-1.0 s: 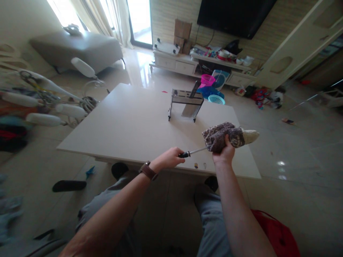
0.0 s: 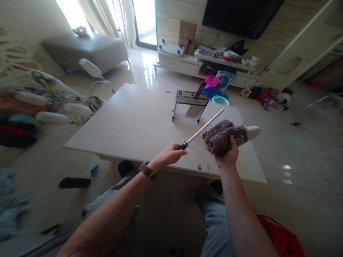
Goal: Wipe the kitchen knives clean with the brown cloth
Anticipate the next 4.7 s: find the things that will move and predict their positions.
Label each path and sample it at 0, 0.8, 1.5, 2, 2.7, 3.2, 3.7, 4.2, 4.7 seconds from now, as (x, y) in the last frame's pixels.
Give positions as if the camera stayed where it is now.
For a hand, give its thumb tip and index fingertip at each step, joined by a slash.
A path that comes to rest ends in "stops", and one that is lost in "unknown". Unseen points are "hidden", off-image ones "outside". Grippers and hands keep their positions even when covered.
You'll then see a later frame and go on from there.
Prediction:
honing steel with black handle: (197, 133) (189, 155) (199, 156) (196, 151) (183, 154) (185, 155) (184, 156) (185, 156) (197, 153)
brown and cream knitted cloth: (227, 136) (206, 140) (218, 138) (226, 137) (199, 140) (201, 140) (200, 141) (201, 141) (229, 137)
left hand: (187, 153)/(180, 154) (192, 164)/(187, 162) (194, 167)/(188, 167) (191, 162)/(183, 164) (189, 161)/(190, 161) (190, 161)/(191, 162) (190, 162)/(189, 162) (189, 161)/(188, 162) (188, 165)/(182, 165)
right hand: (230, 135)/(227, 131) (203, 141)/(206, 137) unknown

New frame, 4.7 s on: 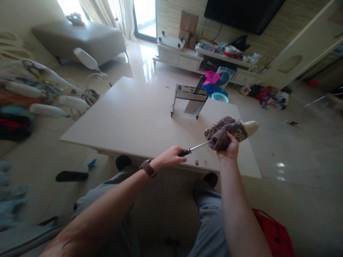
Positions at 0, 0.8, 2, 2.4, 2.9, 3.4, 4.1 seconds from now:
honing steel with black handle: (195, 148) (196, 135) (187, 151) stops
brown and cream knitted cloth: (228, 133) (205, 133) (199, 136) stops
right hand: (226, 132)/(228, 128) (203, 136)/(205, 131) (196, 139)/(199, 134) stops

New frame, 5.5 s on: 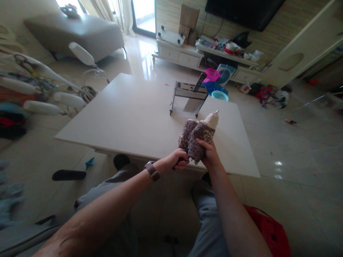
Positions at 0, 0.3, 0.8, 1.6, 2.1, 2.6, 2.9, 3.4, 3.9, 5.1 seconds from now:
honing steel with black handle: (186, 151) (187, 152) (187, 152) (186, 152) (186, 152) (186, 151) (186, 152) (186, 152) (186, 152) (195, 149)

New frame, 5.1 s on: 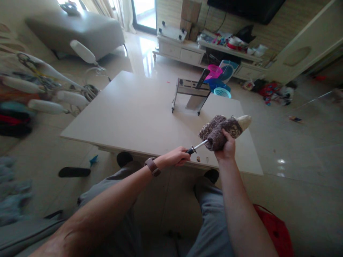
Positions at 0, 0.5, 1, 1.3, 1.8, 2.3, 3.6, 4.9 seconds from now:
honing steel with black handle: (197, 146) (187, 148) (187, 149) (193, 146) (188, 146) (187, 147) (201, 148) (184, 147)
brown and cream knitted cloth: hidden (201, 133) (202, 133) (213, 131) (205, 131) (201, 132) (236, 132) (200, 131)
left hand: (190, 161)/(185, 159) (190, 156)/(187, 155) (190, 157)/(187, 156) (189, 158)/(184, 156) (189, 154)/(186, 155) (191, 154)/(190, 154) (195, 159)/(188, 160) (191, 156)/(188, 154)

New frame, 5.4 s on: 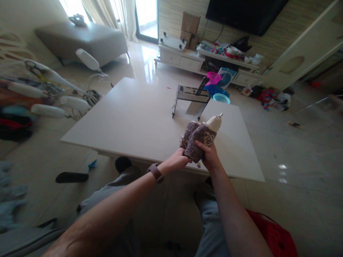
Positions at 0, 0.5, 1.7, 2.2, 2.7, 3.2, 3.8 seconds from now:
honing steel with black handle: (184, 153) (183, 153) (197, 150) (197, 150) (191, 151) (188, 152) (205, 134)
brown and cream knitted cloth: (200, 138) (198, 137) (224, 134) (232, 136) (209, 135) (204, 136) (213, 133)
right hand: (195, 141)/(198, 133) (193, 140)/(196, 131) (219, 133)/(225, 129) (230, 133)/(233, 131) (206, 135)/(209, 131) (199, 138)/(203, 132) (221, 135)/(217, 130)

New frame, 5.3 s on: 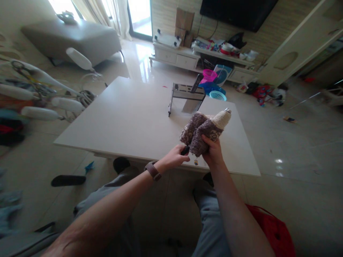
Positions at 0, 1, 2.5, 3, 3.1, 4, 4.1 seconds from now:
honing steel with black handle: (186, 150) (182, 152) (195, 148) (200, 134) (198, 132) (198, 147) (201, 139)
brown and cream knitted cloth: (204, 131) (198, 134) (220, 132) (223, 133) (215, 133) (231, 132) (223, 133)
left hand: (189, 160)/(186, 157) (189, 150)/(184, 153) (190, 162)/(184, 161) (189, 156)/(182, 155) (189, 154)/(182, 154) (192, 160)/(180, 162) (191, 157)/(181, 159)
right hand: (202, 135)/(206, 130) (194, 138)/(198, 132) (219, 130)/(221, 127) (225, 130)/(221, 127) (214, 132)/(213, 128) (232, 131)/(230, 127) (225, 131)/(223, 127)

